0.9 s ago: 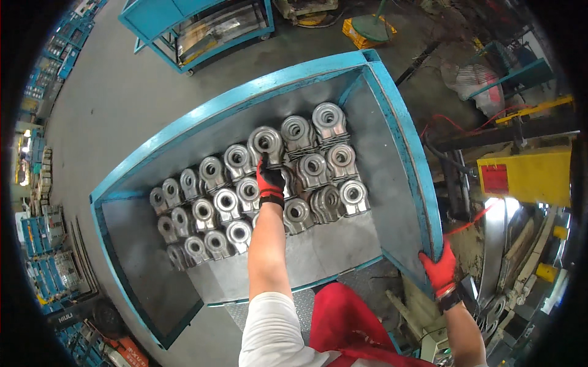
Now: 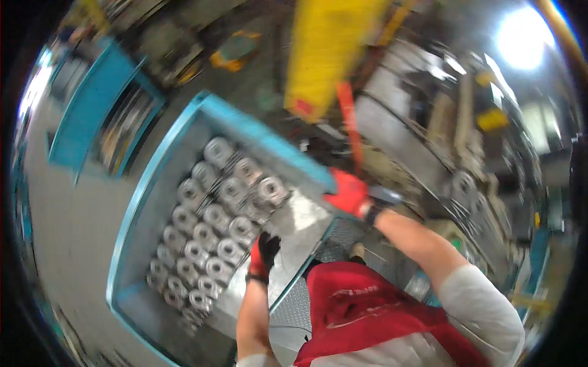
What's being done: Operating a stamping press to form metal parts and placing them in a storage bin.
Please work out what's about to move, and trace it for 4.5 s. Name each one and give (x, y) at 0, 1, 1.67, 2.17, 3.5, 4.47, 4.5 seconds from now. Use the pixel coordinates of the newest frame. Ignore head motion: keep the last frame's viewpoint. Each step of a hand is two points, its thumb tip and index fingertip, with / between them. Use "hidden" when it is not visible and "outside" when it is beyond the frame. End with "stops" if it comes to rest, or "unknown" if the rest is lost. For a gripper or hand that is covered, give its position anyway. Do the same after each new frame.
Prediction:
stack of stamped metal ring brackets: (462, 190) (463, 191) (448, 203) (323, 269) (176, 215) stops
left hand: (262, 234)/(269, 231) (435, 188)/(440, 186) (413, 200)/(419, 197) (304, 268)/(309, 255) (188, 217)/(191, 213) (444, 227)/(451, 229) (448, 223)/(454, 225)
right hand: (326, 196)/(333, 170) (458, 250)/(459, 237) (461, 246)/(461, 232) (382, 211)/(386, 184) (336, 191)/(343, 163) (478, 254)/(482, 243) (481, 255)/(485, 244)

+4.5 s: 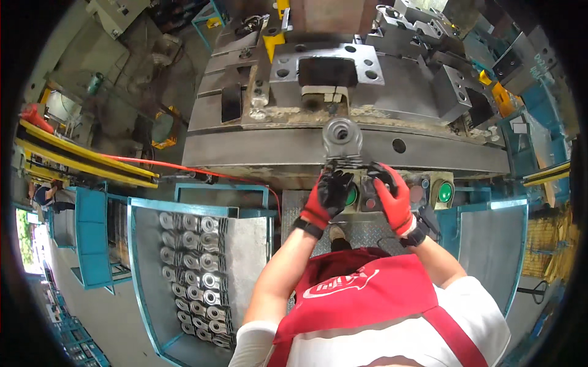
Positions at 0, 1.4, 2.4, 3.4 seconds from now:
stack of stamped metal ring brackets: (342, 139) (324, 150) (195, 296) (177, 288)
left hand: (328, 170)/(339, 167) (304, 155)/(311, 150) (200, 304)/(200, 298) (191, 289)/(197, 287)
right hand: (377, 183)/(378, 166) (388, 184)/(386, 172) (236, 202)/(233, 176) (240, 200)/(236, 178)

